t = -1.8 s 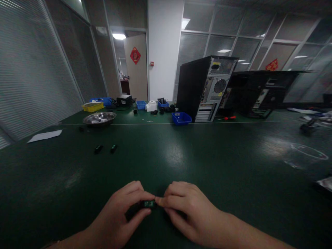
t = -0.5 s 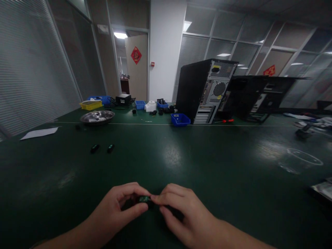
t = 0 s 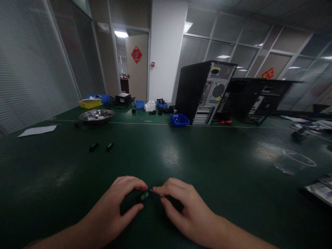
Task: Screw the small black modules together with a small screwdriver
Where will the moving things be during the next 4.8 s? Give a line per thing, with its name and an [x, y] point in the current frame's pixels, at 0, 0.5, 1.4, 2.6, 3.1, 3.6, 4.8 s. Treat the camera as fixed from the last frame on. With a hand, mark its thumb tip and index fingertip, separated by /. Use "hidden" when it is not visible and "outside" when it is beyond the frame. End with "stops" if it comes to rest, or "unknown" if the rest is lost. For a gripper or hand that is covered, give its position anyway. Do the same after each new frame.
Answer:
small black module with green circuit board: [144, 197] [143, 205] [143, 214] [143, 203] [143, 206] [147, 202] [150, 208]
small green-handled screwdriver: [171, 201] [172, 202] [173, 201] [171, 209] [171, 211] [171, 207] [172, 203]
left hand: [137, 203]/[146, 191] [141, 216]/[149, 209] [131, 216]/[154, 213] [137, 206]/[149, 201] [139, 207]/[151, 205] [143, 205]/[150, 201] [140, 206]/[151, 211]
right hand: [164, 201]/[151, 195] [163, 203]/[151, 197] [163, 203]/[151, 199] [163, 211]/[151, 210] [163, 215]/[151, 212] [162, 208]/[150, 206] [163, 206]/[151, 201]

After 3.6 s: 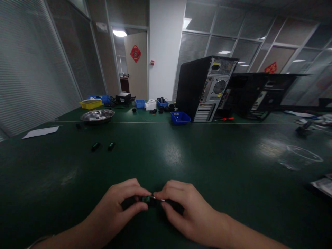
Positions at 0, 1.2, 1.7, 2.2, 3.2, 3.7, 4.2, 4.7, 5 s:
small black module with green circuit board: [148, 201] [151, 206] [151, 206] [147, 204] [75, 146] [76, 147] stops
small black module housing: [95, 147] [95, 147] [95, 147] [95, 147] [95, 147] [93, 146] [126, 157] [150, 201] [148, 201]
small green-handled screwdriver: [173, 205] [173, 201] [173, 201] [175, 198] [174, 195] [176, 190] [176, 194] stops
small green circuit board: [95, 145] [95, 145] [95, 145] [95, 145] [95, 145] [110, 160] [128, 178] [151, 200] [149, 199]
left hand: [145, 203]/[152, 199] [142, 204]/[153, 209] [143, 202]/[155, 210] [136, 199]/[148, 206] [82, 142]/[81, 144] [96, 150]/[97, 146] [121, 159]/[126, 155] [138, 206]/[148, 207] [145, 209]/[150, 195]
right hand: [164, 206]/[152, 204] [164, 204]/[153, 199] [165, 204]/[152, 199] [166, 200]/[154, 196] [166, 198]/[155, 192] [167, 191]/[159, 187] [167, 194]/[157, 189] [165, 197]/[156, 194] [165, 198]/[156, 195]

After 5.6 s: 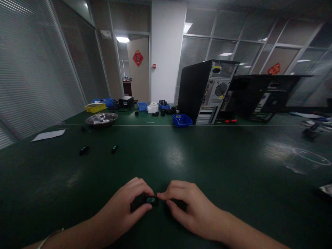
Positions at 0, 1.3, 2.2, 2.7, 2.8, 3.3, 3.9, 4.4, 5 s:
small black module housing: [150, 201] [153, 204] [151, 201] [151, 205] [152, 204] [151, 206] [150, 209] [151, 209] [151, 207]
small green-handled screwdriver: [177, 203] [178, 199] [178, 206] [178, 207] [180, 206] [180, 199] [181, 200] [181, 210] [180, 211]
small green circuit board: [150, 200] [154, 203] [150, 200] [150, 203] [151, 203] [151, 205] [150, 209] [151, 209] [152, 206]
left hand: [148, 205]/[154, 201] [149, 205]/[156, 201] [144, 205]/[154, 203] [147, 209]/[156, 206] [148, 210]/[156, 206] [141, 200]/[155, 204] [137, 212]/[153, 214] [143, 212]/[153, 209] [144, 210]/[149, 209]
right hand: [169, 204]/[155, 202] [169, 200]/[157, 193] [169, 207]/[157, 209] [167, 207]/[154, 207] [168, 206]/[154, 206] [170, 198]/[157, 193] [171, 200]/[157, 194] [173, 211]/[158, 212] [172, 213]/[158, 216]

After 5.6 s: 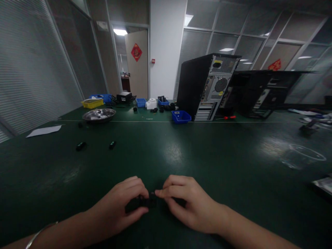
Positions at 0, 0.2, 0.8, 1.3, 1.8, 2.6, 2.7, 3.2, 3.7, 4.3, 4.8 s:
small black module housing: [148, 202] [147, 199] [146, 195] [148, 197] [147, 193] [143, 186] [144, 187] [147, 194] [148, 194] [148, 194] [150, 194]
small green-handled screwdriver: [177, 201] [176, 199] [157, 189] stops
small green circuit board: hidden hidden hidden hidden [163, 192] [164, 186] [164, 185] stops
left hand: [141, 207]/[146, 204] [141, 204]/[147, 201] [142, 199]/[146, 198] [142, 200]/[147, 199] [142, 199]/[156, 192] [149, 196]/[150, 181] [148, 200]/[152, 181] [146, 212]/[153, 188] [148, 211]/[155, 188] stops
right hand: [166, 201]/[153, 203] [167, 198]/[154, 196] outside [154, 233]/[155, 241] [164, 197]/[159, 194] [164, 186]/[160, 185] [163, 186]/[164, 182] [166, 186]/[159, 183] [162, 187]/[158, 183] [163, 181]/[162, 179] [157, 190]/[158, 184]

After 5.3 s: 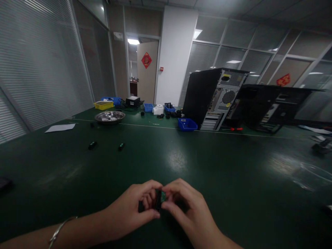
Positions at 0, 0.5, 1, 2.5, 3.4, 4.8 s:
small black module housing: [158, 200] [157, 202] [158, 202] [105, 144] hidden [109, 144]
small black module housing: [121, 147] [121, 147] [121, 147] [121, 147] [119, 150] [135, 162]
small green-handled screwdriver: [171, 192] [171, 192] [171, 192] [171, 192] [171, 192] [197, 188]
small green circuit board: [163, 197] [158, 199] [158, 201] [106, 143] hidden [109, 143]
left hand: [160, 217]/[166, 198] [161, 220]/[164, 203] [162, 218]/[164, 203] [107, 147]/[109, 139] [123, 153]/[125, 150] [133, 165]/[138, 163]
right hand: [162, 203]/[161, 196] [160, 206]/[159, 202] [158, 209]/[157, 201] [171, 205]/[163, 208] [174, 199]/[168, 192] [181, 179]/[191, 191]

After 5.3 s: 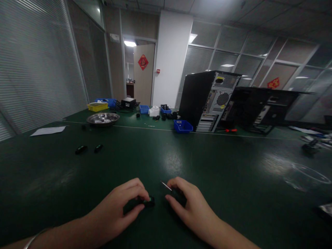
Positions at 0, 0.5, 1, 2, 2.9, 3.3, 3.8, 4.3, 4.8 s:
small black module housing: [147, 201] [148, 203] [148, 201] [147, 206] [147, 214] [149, 213] [151, 212] [151, 215] [149, 218]
small green-handled screwdriver: [177, 195] [177, 195] [177, 194] [176, 208] [177, 203] [175, 208] [175, 205] hidden hidden
small green circuit board: [148, 200] [148, 203] [148, 199] [147, 204] [149, 241] [149, 241] [154, 230] [159, 218] [160, 213]
left hand: [140, 207]/[150, 205] [140, 211]/[152, 205] [142, 210]/[152, 198] [141, 209]/[152, 205] [141, 225]/[156, 200] [139, 217]/[152, 208] [141, 217]/[150, 211] [145, 245]/[155, 215] [140, 233]/[159, 213]
right hand: [168, 198]/[165, 194] [168, 197]/[165, 195] [170, 196]/[164, 192] [168, 206]/[159, 208] [168, 202]/[160, 200] [166, 208]/[159, 204] outside/[145, 244] [166, 215]/[161, 220] [165, 212]/[160, 218]

